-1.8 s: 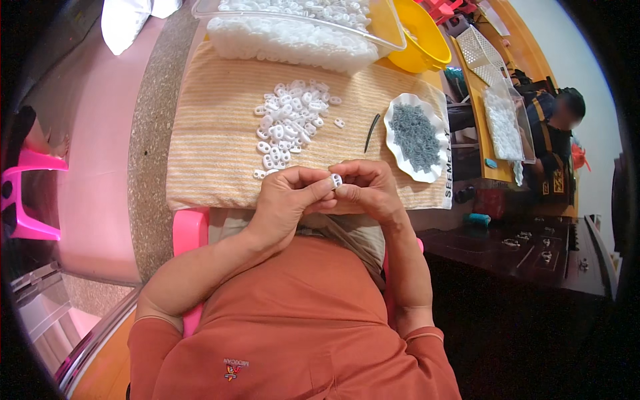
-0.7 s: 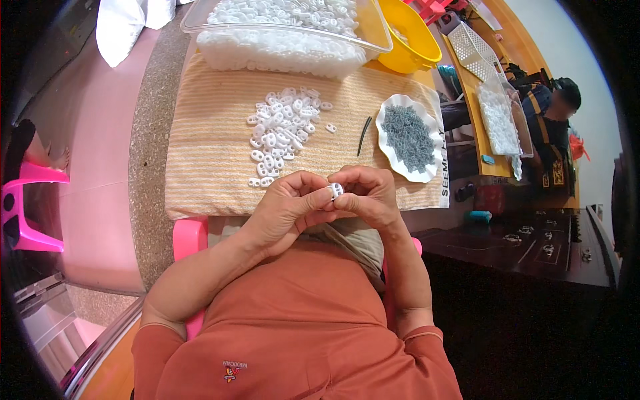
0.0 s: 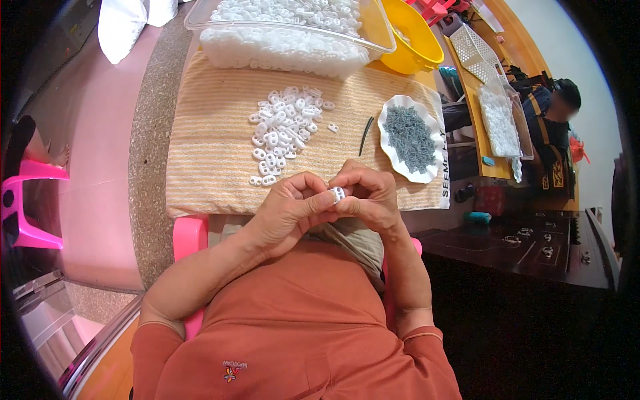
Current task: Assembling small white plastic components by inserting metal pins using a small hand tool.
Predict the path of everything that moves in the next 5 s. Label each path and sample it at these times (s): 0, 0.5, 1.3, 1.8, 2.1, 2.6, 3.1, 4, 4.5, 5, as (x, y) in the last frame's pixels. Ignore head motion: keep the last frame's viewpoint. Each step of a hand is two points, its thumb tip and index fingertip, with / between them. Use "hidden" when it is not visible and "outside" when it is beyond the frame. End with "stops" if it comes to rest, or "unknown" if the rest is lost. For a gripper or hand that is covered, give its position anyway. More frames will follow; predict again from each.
white oval plastic cord-lock housing: (338, 193) (336, 197) (382, 138) hidden hidden hidden hidden hidden hidden hidden
small white plastic cord-lock insert: (333, 127) (333, 127) (333, 127) (333, 127) (333, 127) (329, 158) (325, 192) stops
left hand: (328, 193)/(325, 193) (327, 195)/(324, 197) (325, 184)/(327, 188) (327, 189)/(327, 192) (329, 192)/(330, 194) (325, 187)/(328, 185) (318, 182)/(323, 180) (328, 193)/(330, 186) stops
right hand: (334, 208)/(331, 187) (329, 209)/(327, 189) (378, 144)/(381, 132) (414, 54)/(413, 52) (341, 131)/(343, 118) (337, 144)/(338, 139) (331, 187)/(328, 180) (388, 156)/(394, 147) (384, 155)/(392, 150) (382, 155)/(388, 150)

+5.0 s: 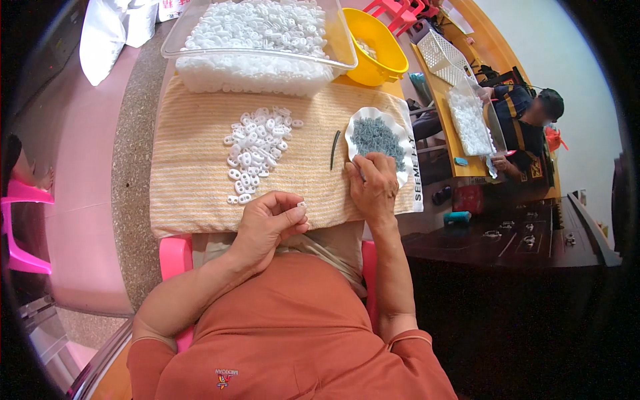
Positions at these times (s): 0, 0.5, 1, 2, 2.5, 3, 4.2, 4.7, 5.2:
right hand: (352, 166)/(358, 161) (355, 163)/(358, 160) (328, 186)/(329, 185) (312, 201)/(309, 201) (312, 203)/(310, 205) (313, 203)/(312, 204) (312, 205)/(310, 205) stops

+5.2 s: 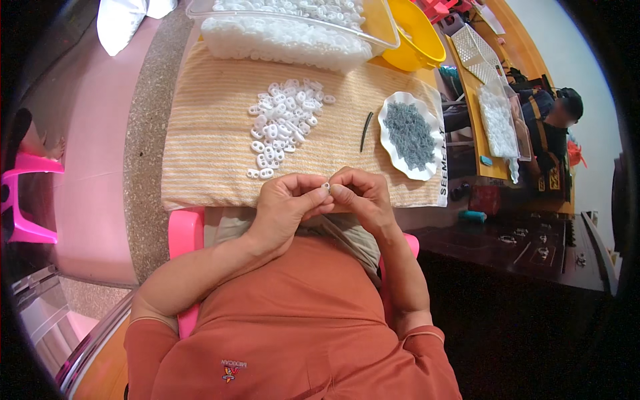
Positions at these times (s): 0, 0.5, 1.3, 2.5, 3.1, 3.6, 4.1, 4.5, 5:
white oval plastic cord-lock housing: hidden hidden hidden hidden (343, 165) (339, 175) (340, 179) (340, 181) (336, 183)
right hand: (335, 187)/(331, 191) (338, 183)/(332, 185) (316, 124)/(318, 119) (345, 149)/(338, 138) (344, 173)/(341, 156) (342, 184)/(335, 167) (346, 187)/(337, 170) (346, 188)/(337, 171) (342, 191)/(333, 174)

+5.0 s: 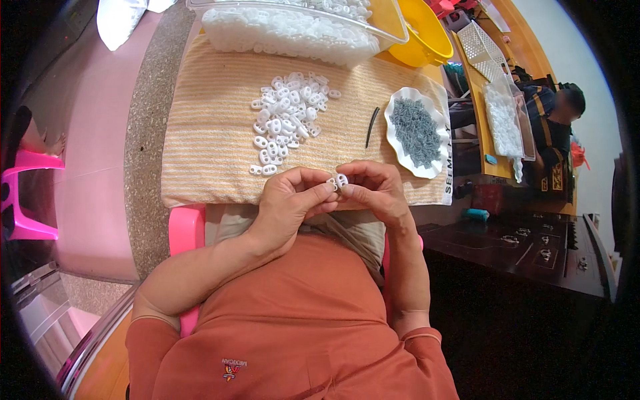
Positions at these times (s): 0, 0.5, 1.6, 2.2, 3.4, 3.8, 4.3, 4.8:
white oval plastic cord-lock housing: (341, 180) (339, 182) (339, 186) (340, 186) (341, 193) (349, 176) (442, 40) hidden
left hand: (329, 184)/(330, 179) (329, 183)/(331, 179) (326, 188)/(330, 182) (331, 187)/(328, 185) (335, 197)/(331, 196) (332, 186)/(334, 182) (335, 192)/(337, 186) (337, 192)/(340, 188)
right hand: (347, 188)/(338, 170) (346, 189)/(337, 172) (345, 195)/(335, 175) (347, 193)/(335, 177) (344, 205)/(336, 187) (349, 181)/(350, 171) (446, 54)/(447, 50) (339, 126)/(337, 113)

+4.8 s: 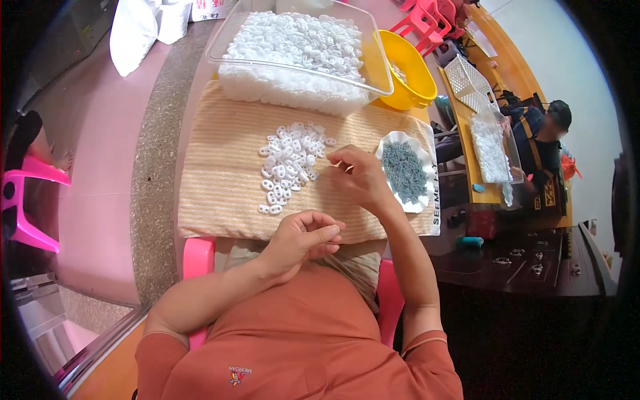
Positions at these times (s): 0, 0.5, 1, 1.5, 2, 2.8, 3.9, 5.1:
small white plastic cord-lock insert: hidden hidden (327, 207) (324, 215) (330, 226) (330, 227) hidden (336, 227)
left hand: (333, 228)/(336, 224) (333, 226)/(335, 224) (321, 211)/(326, 210) (320, 215)/(324, 215) (324, 220)/(325, 221) (326, 222)/(326, 220) unknown
right hand: (335, 170)/(333, 158) (318, 178)/(319, 170) (331, 209)/(330, 202) (331, 223)/(329, 212) (377, 197)/(383, 188) (387, 200)/(397, 189) (389, 200)/(392, 197) (364, 214)/(365, 215)

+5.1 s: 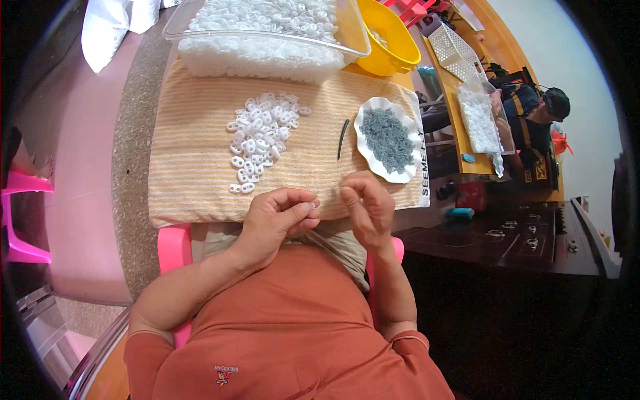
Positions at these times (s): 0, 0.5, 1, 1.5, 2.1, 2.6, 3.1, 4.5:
small white plastic cord-lock insert: (315, 203) (317, 203) hidden hidden (310, 217) hidden hidden (309, 194)
left hand: (307, 203)/(313, 197) (311, 204)/(316, 203) (312, 204)/(314, 207) (315, 205)/(318, 211) (312, 203)/(317, 213) (308, 199)/(311, 206) (307, 199)/(311, 205) (303, 198)/(309, 190)
right hand: (346, 187)/(346, 188) (323, 203)/(322, 203) (322, 206)/(325, 206) (326, 203)/(323, 206) (334, 194)/(329, 199) (336, 151)/(336, 152) (332, 147)/(333, 144) (321, 191)/(317, 191)

